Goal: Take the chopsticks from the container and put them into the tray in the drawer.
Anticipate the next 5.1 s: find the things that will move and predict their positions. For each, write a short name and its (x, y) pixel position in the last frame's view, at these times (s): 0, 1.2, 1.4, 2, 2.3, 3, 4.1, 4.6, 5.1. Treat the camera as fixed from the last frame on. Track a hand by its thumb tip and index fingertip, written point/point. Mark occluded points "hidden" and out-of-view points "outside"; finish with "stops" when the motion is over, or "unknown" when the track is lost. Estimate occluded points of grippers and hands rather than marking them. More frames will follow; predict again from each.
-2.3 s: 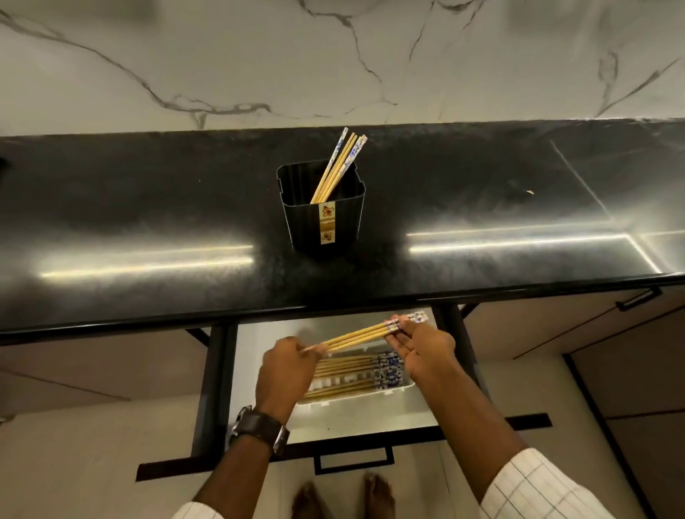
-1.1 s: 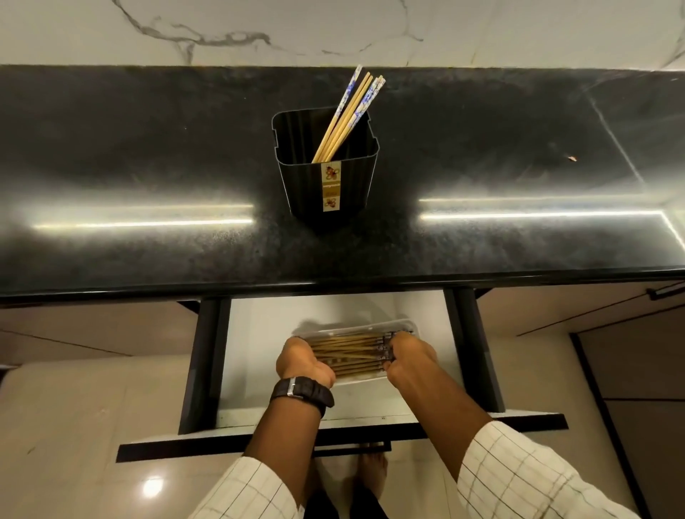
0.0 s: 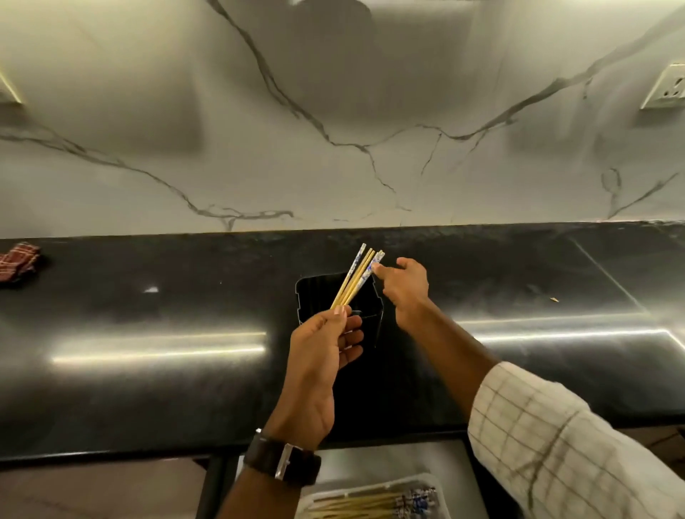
bunch of wooden chopsticks with blue-white ends: (356, 287) (360, 278) (371, 254) (411, 299) (399, 311) (335, 389) (359, 515) outside outside
left hand: (338, 310)/(353, 309) (331, 310)/(343, 305) (344, 272)/(345, 257) (356, 316)/(375, 320) (316, 344)/(336, 335) (323, 383)/(332, 373) (320, 515)/(326, 515) outside (319, 518)/(325, 517)
right hand: (375, 265)/(393, 260) (378, 234)/(379, 234) (387, 207)/(385, 204) (483, 248)/(482, 243) (481, 350)/(480, 347) (411, 457)/(390, 457) outside (413, 515)/(420, 515) (419, 501)/(412, 509)

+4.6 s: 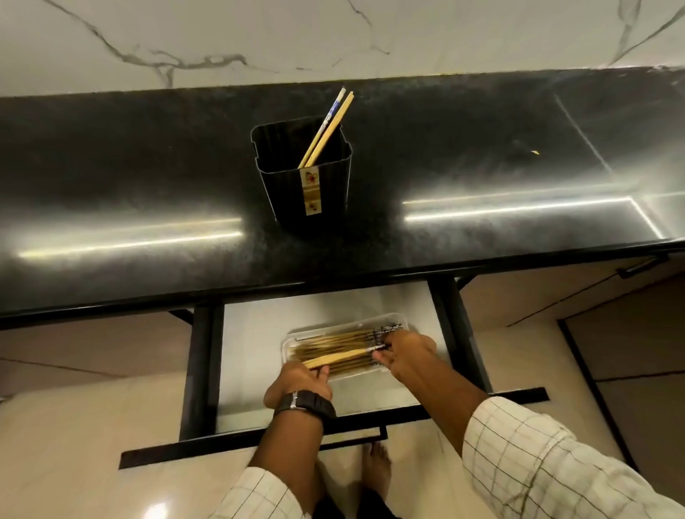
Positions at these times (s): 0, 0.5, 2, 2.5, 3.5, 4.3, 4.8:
bunch of wooden chopsticks with blue-white ends: (323, 135) (323, 135) (320, 130) (304, 81) (358, 132) (311, 228) (341, 268)
left hand: (302, 365)/(309, 358) (299, 348)/(306, 349) (291, 128)/(302, 119) (284, 101)/(276, 79) (296, 173)/(291, 161) (297, 209)/(304, 193) (340, 260)/(361, 252)
right hand: (381, 341)/(388, 342) (387, 331)/(380, 338) (327, 103)/(335, 113) (302, 33)/(306, 22) (439, 148)/(420, 146) (340, 277)/(345, 268) (354, 202)/(353, 190)

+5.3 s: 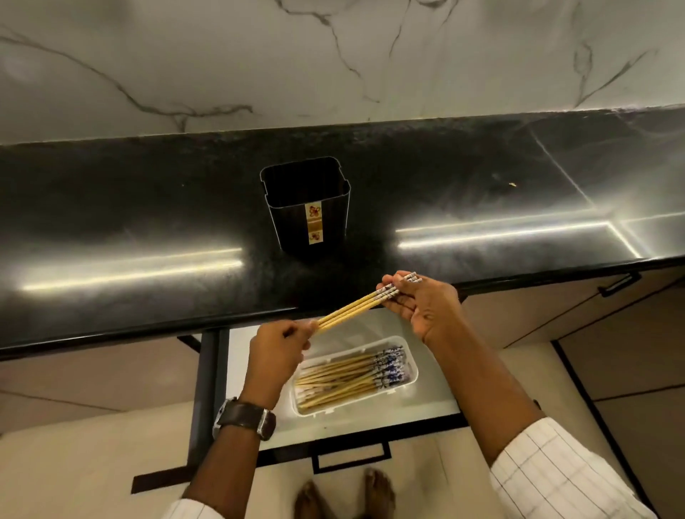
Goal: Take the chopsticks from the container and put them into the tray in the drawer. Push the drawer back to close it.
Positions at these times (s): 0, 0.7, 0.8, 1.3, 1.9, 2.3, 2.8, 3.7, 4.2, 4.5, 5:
bunch of wooden chopsticks with blue-white ends: (359, 306) (340, 375) (340, 386) (347, 380) (351, 377) (351, 378) hidden hidden hidden hidden hidden
white-lined drawer with black handle: (337, 385) (337, 385) (337, 385) (337, 385) (337, 385) (337, 385) (337, 385) (337, 385) (337, 385) (337, 375) (336, 364)
left hand: (308, 321)/(314, 334) (317, 377)/(322, 371) (315, 388)/(321, 380) (322, 389)/(329, 386) (321, 369)/(335, 366) (314, 368)/(324, 373) (309, 368)/(323, 370) (294, 366)/(310, 374) (325, 487)/(333, 503) (321, 468)/(328, 463) (321, 446)/(325, 441)
right hand: (393, 283)/(393, 277) (387, 362)/(386, 362) (383, 368)/(384, 369) (385, 362)/(388, 359) (382, 367)/(381, 358) (384, 373)/(379, 367) (386, 372)/(383, 371) (400, 361)/(393, 368) (397, 479)/(392, 468) (385, 453)/(378, 453) (380, 437)/(375, 436)

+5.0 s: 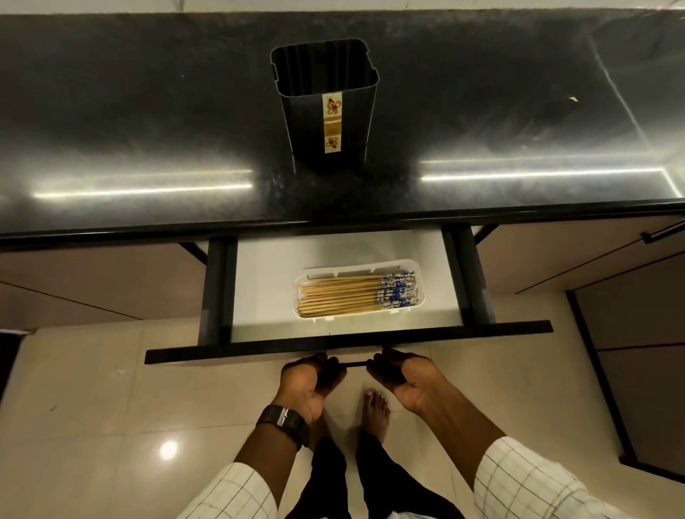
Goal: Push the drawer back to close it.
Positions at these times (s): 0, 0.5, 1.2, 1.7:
white-lined drawer with black handle: (346, 287) (343, 268) (341, 250) (341, 247)
left hand: (326, 360)/(330, 355) (319, 319)/(325, 313) (316, 271)/(322, 268) (318, 260)/(322, 257)
right hand: (385, 357)/(380, 356) (379, 315)/(377, 312) (372, 269)/(371, 268) (369, 256)/(369, 256)

